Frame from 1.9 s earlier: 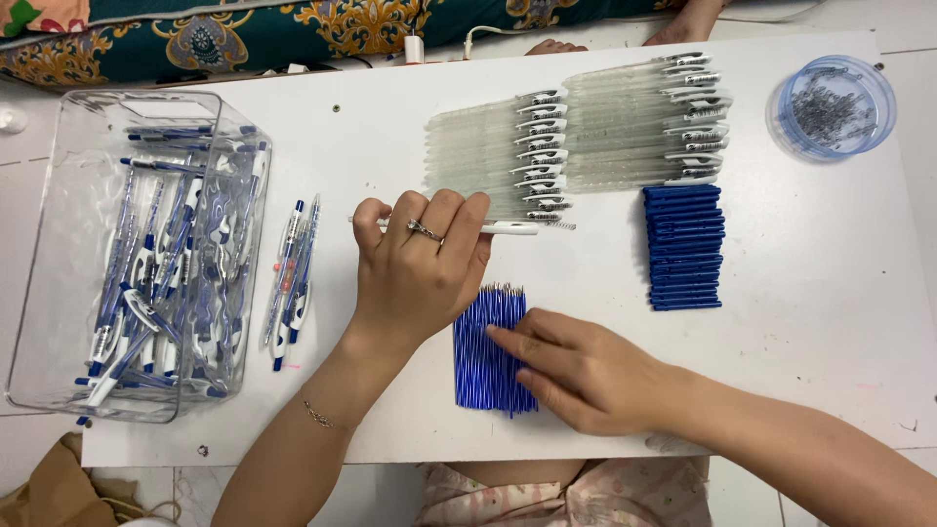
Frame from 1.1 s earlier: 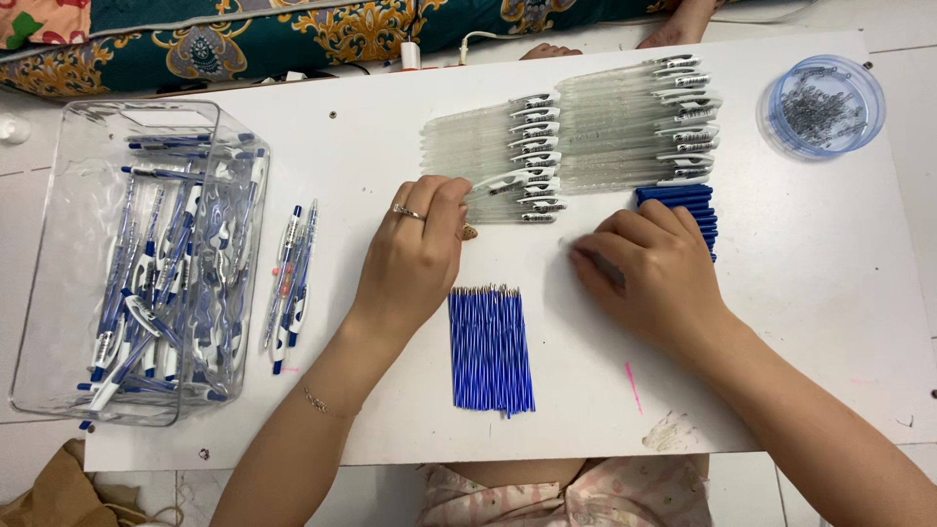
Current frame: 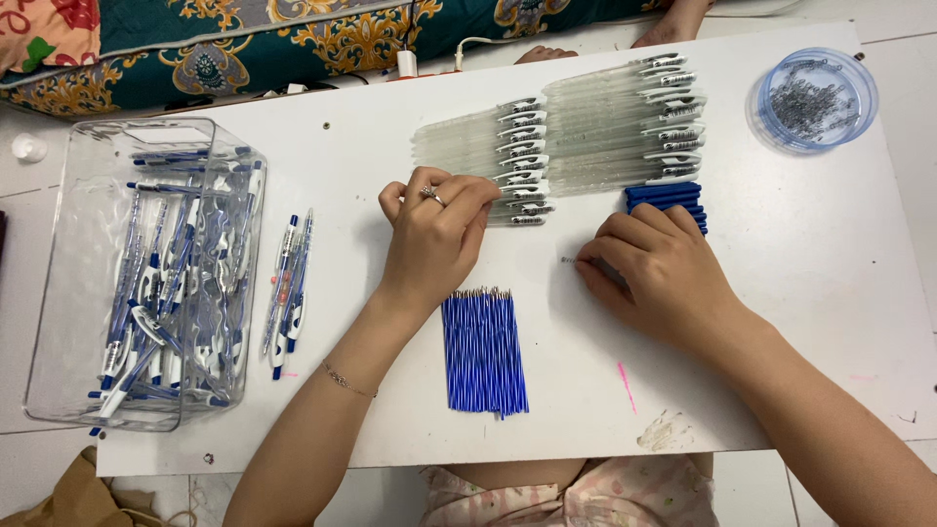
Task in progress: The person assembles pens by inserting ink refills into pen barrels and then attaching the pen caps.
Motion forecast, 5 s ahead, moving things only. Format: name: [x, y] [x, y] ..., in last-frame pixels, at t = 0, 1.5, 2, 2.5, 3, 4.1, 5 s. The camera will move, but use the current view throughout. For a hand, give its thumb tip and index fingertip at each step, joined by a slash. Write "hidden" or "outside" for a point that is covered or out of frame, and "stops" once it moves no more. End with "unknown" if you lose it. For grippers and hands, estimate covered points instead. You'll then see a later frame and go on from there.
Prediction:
clear pen with white clip: [302, 283] [329, 237] [360, 252] [405, 274] [478, 310] [436, 234] [423, 217]
blue ink refill: hidden hidden hidden hidden hidden [558, 258] [544, 235]
blue pen cap: [291, 346] hidden hidden hidden [581, 305] hidden [567, 213]
left hand: [481, 202]/[497, 198] [309, 289]/[304, 255] [435, 237]/[431, 214] [511, 325]/[522, 328] [476, 321]/[467, 320] [416, 222]/[413, 223] [389, 193]/[408, 201]
right hand: [584, 263]/[592, 259] [807, 107]/[812, 92] [654, 213]/[651, 203] [557, 311]/[550, 276] [582, 303]/[569, 329] [626, 268]/[624, 262] [579, 256]/[561, 251]

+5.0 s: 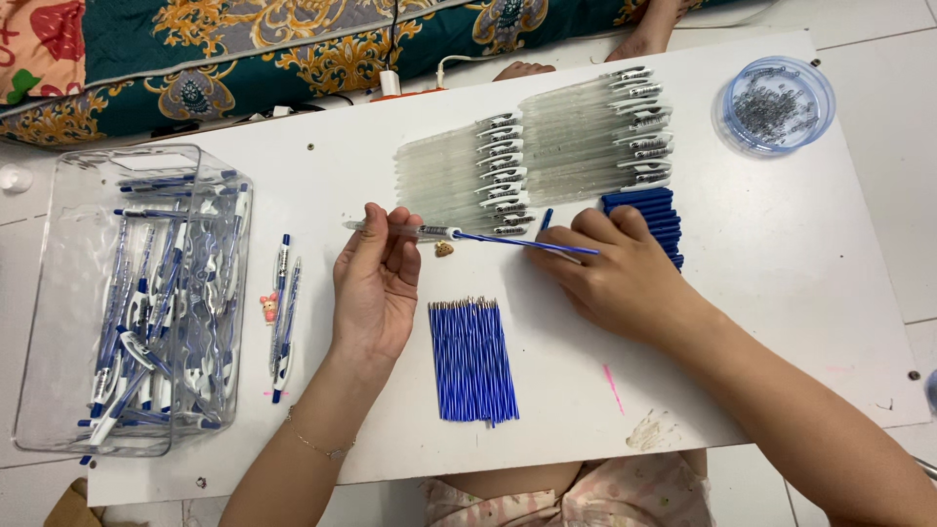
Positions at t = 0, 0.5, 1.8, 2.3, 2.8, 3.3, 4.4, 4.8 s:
blue ink refill: [524, 243] [528, 243] [525, 251] [525, 253] [524, 253] [524, 254] [566, 256] [596, 268]
blue pen cap: [546, 221] [529, 297] hidden hidden hidden hidden hidden hidden
left hand: [370, 209]/[390, 215] [376, 207]/[396, 215] [383, 211]/[395, 215] [383, 211]/[393, 214] [384, 210]/[395, 214] [383, 210]/[394, 213] [393, 211]/[412, 220] [390, 211]/[407, 218]
right hand: [558, 261]/[541, 257] [536, 288]/[541, 287] [663, 257]/[657, 254] [659, 254]/[652, 251] [640, 270]/[597, 261] [642, 266]/[600, 257] [602, 266]/[590, 254] [616, 260]/[605, 259]

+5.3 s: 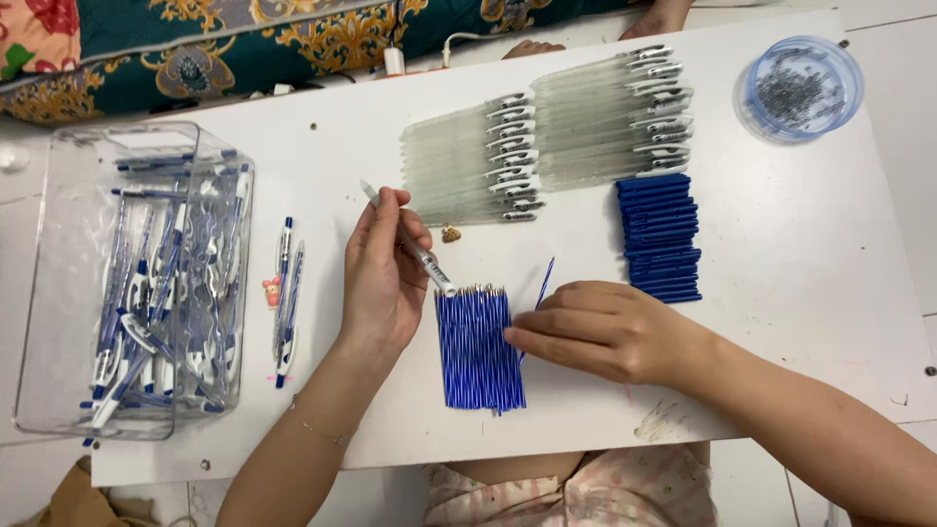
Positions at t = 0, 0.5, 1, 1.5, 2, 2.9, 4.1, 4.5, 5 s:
clear pen with white clip: [408, 239] [412, 245] [439, 261] [460, 281] [434, 247] [492, 252] [474, 208] [472, 208] hidden
clear pen with blue tip and white clip: [291, 315] [291, 315] [291, 315] [291, 315] [291, 315] [291, 315] [291, 315] [291, 315] [373, 305]
blue ink refill: [537, 305] [502, 347] hidden hidden hidden hidden hidden hidden hidden
left hand: [384, 191]/[405, 199] [394, 196]/[413, 202] [426, 221]/[444, 222] [462, 264]/[471, 249] [429, 229]/[421, 210] [484, 254]/[451, 238] [437, 191]/[464, 176] [356, 186]/[361, 175] [316, 255]/[308, 240]
right hand: [530, 342]/[514, 342] [497, 386]/[492, 386] [551, 301]/[507, 297] [534, 340]/[511, 346] [695, 156]/[687, 140] [561, 276]/[559, 253] [584, 243]/[570, 225] [586, 243]/[573, 229] [588, 244]/[575, 236]

